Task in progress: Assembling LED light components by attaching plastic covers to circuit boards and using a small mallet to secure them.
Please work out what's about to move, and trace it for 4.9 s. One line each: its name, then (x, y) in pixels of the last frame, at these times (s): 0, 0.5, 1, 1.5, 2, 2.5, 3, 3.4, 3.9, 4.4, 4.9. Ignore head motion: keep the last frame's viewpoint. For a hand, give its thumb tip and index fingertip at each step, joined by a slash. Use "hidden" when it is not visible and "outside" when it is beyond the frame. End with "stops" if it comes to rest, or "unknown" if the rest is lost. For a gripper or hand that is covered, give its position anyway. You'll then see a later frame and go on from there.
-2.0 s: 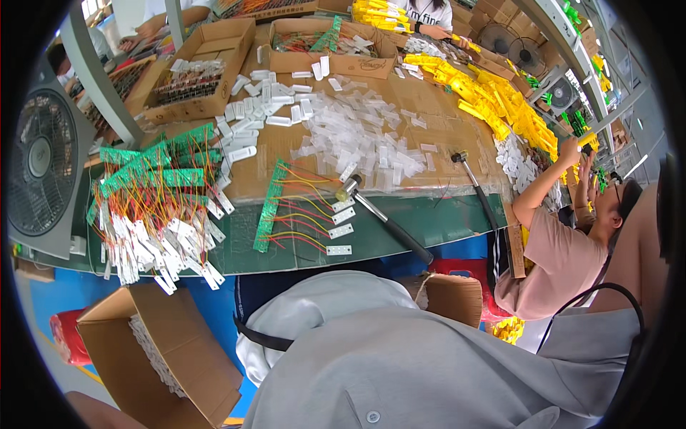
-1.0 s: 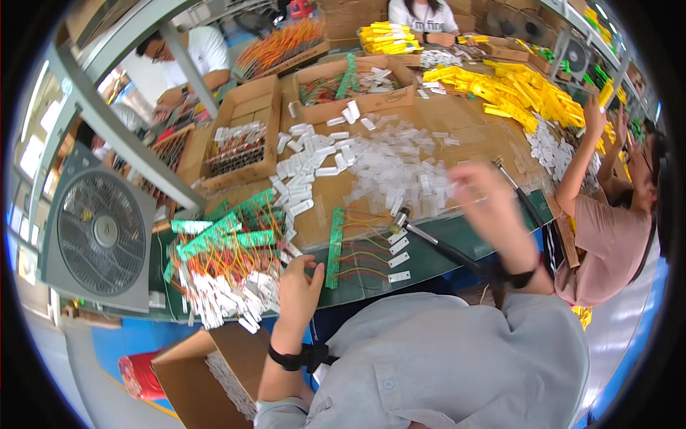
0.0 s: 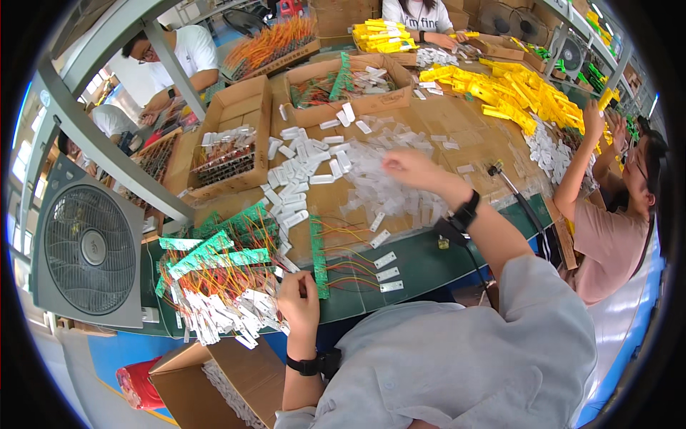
white plastic LED housing: hidden hidden hidden (371, 202) (413, 242) (390, 278) (380, 273) (381, 271) (372, 267) (368, 267) (363, 262)
left hand: (307, 276)/(307, 276) (316, 282)/(316, 282) (315, 280)/(315, 280) (320, 278)/(319, 277) (377, 291)/(371, 284) (378, 284)/(371, 279) (367, 279)/(357, 269) (366, 279)/(358, 270) (358, 274)/(350, 270) (362, 275)/(353, 268) (354, 275)/(346, 264)
right hand: (385, 173)/(385, 167) (325, 138)/(324, 134) (287, 201)/(280, 182) (367, 202)/(364, 192) (403, 249)/(403, 242) (381, 271)/(375, 274) (382, 271)/(375, 274) (381, 278)/(373, 270) (375, 275)/(364, 266) (374, 269)/(368, 260) (371, 262)/(366, 256)

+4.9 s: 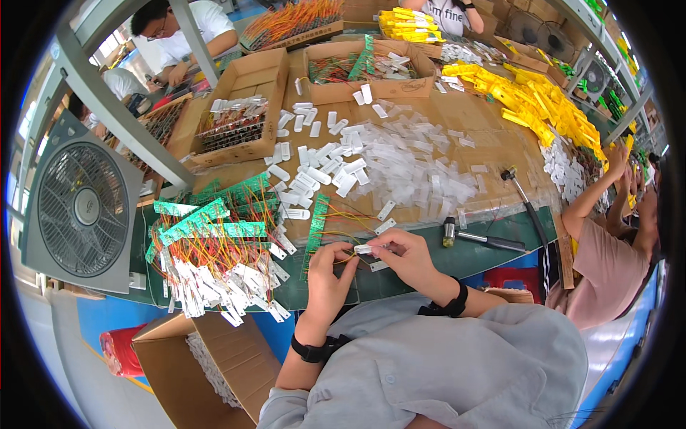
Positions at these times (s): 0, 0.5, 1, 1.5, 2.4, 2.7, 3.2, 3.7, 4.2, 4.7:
white plastic LED housing: (366, 249) (361, 268) (374, 278) stops
white plastic LED housing: hidden hidden hidden (347, 185) (404, 241) (394, 234) (378, 242) (377, 241) (368, 240) (382, 249)
left hand: (354, 261)/(347, 248) (340, 259)/(339, 254) (354, 269)/(358, 263) (376, 267)/(369, 261) (365, 266)/(359, 256) (362, 260)/(355, 252) (364, 252)/(357, 244) (362, 248)/(352, 239) (357, 249)/(350, 234) (355, 237)/(353, 231)
right hand: (373, 250)/(369, 243) (365, 268)/(364, 265) (394, 231)/(398, 231) (356, 189)/(355, 189) (397, 244)/(394, 239) (394, 233)/(385, 227) (378, 232)/(365, 233) (376, 244)/(365, 239) (372, 238)/(365, 229) (384, 251)/(379, 242)

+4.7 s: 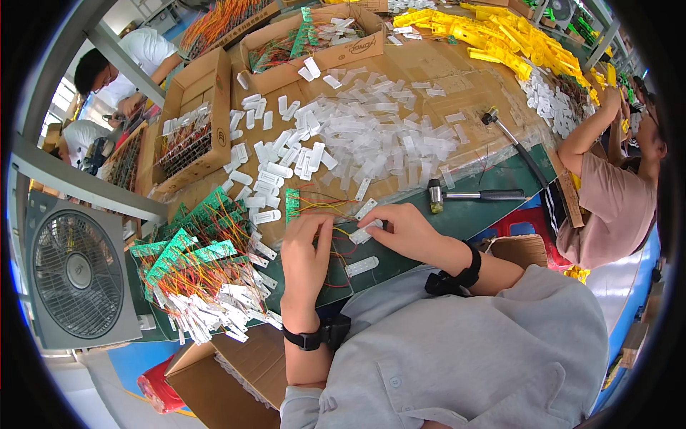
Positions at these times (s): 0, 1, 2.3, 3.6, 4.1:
white plastic LED housing: hidden (304, 171) (343, 215) (362, 231) (361, 220)
left hand: (332, 226)/(329, 220) (326, 227)/(320, 224) (335, 221)/(324, 236) (351, 216)/(350, 210) (306, 199)/(304, 200)
right hand: (368, 232)/(360, 224) (314, 172)/(308, 161) (350, 205)/(344, 200) (367, 229)/(366, 223) (344, 182)/(349, 176)

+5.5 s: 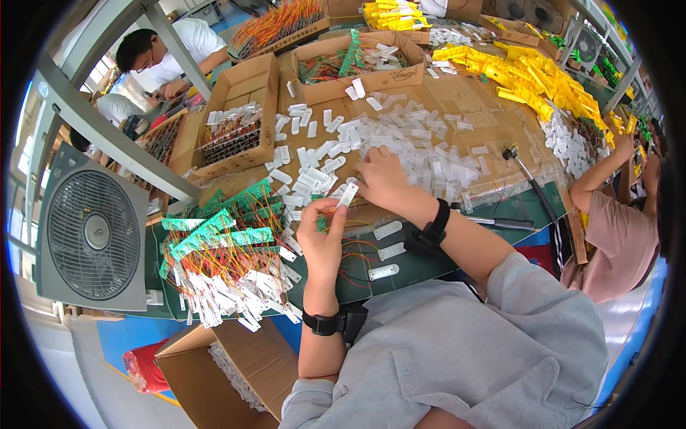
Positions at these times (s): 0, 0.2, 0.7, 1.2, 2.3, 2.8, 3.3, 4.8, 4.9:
green circuit strip with wired LED boards: (322, 227) (324, 227) (332, 228) (333, 231) (319, 208) (322, 231) (327, 256) hidden hidden
white plastic LED housing: hidden (352, 180) (362, 197) (360, 209) (374, 217) (386, 218) stops
left hand: (342, 208)/(334, 203) (345, 207)/(336, 202) (354, 208)/(334, 194) (356, 216)/(339, 194) (356, 209)/(359, 197) (351, 188)/(347, 186) (328, 183)/(334, 183) (343, 189)/(347, 195) (347, 191)/(348, 194)
right hand: (364, 185)/(363, 176) (355, 177)/(352, 168) (370, 188)/(361, 183) (375, 207)/(368, 202) (379, 213)/(377, 209) (377, 206)/(375, 198) (372, 186)/(370, 172) (371, 188)/(365, 176) (372, 188)/(365, 177)

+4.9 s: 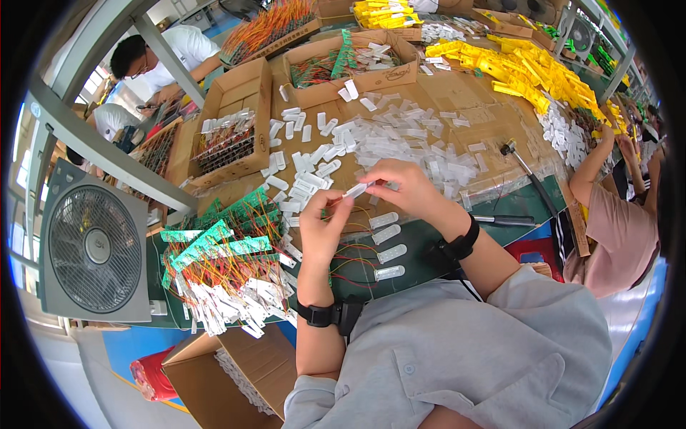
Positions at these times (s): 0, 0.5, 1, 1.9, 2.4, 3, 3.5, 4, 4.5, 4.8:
white plastic LED housing: (357, 190) (373, 198) (371, 199) (374, 211) (380, 210) stops
left hand: (343, 196)/(344, 199) (358, 211)/(359, 203) (353, 207)/(347, 204) (341, 209)/(332, 194) (344, 268)/(344, 261) (372, 280)/(376, 272) (372, 288)/(374, 277) (374, 292)/(374, 274) (376, 291)/(374, 278) (376, 290)/(375, 280)
right hand: (367, 191)/(360, 181) (372, 197)/(366, 188) (373, 201)/(369, 193) (380, 206)/(375, 202) (375, 179)/(375, 173) (403, 274)/(404, 270) (402, 283)/(396, 279) stops

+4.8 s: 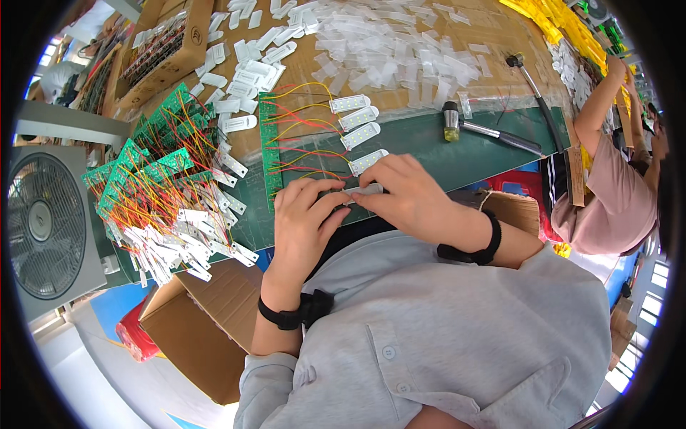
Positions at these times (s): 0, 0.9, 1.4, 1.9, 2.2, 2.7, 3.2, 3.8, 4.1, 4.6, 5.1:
small mallet with black handle: (490, 133) (429, 191) (400, 205) (463, 143) stops
white plastic LED housing: (362, 194) (360, 194) (362, 197) (363, 201) (364, 204) (367, 218) stops
translucent plastic cover: (363, 190) (359, 195) (360, 197) (361, 201) (361, 204) (365, 218) stops
translucent plastic cover: (465, 105) (465, 105) (465, 105) (465, 105) (470, 105) (480, 103) (370, 185) (366, 177) (364, 155) (356, 169) (364, 167)
left hand: (344, 213)/(342, 200) (344, 210)/(343, 197) (347, 209)/(329, 172) (347, 212)/(349, 194) (351, 215)/(348, 200) (335, 168)/(337, 154) (343, 186)/(345, 168) (344, 189)/(352, 160) (344, 187)/(345, 153) (344, 189)/(343, 163) (345, 188)/(348, 171)
right hand: (375, 204)/(366, 198) (408, 198)/(389, 174) (383, 208)/(363, 179) (462, 118)/(464, 109) (464, 104)/(473, 100) (482, 92)/(484, 93) (375, 193)/(376, 185) (370, 185)/(370, 177) (369, 166)/(367, 152) (365, 181)/(365, 170) (442, 155)/(436, 143)

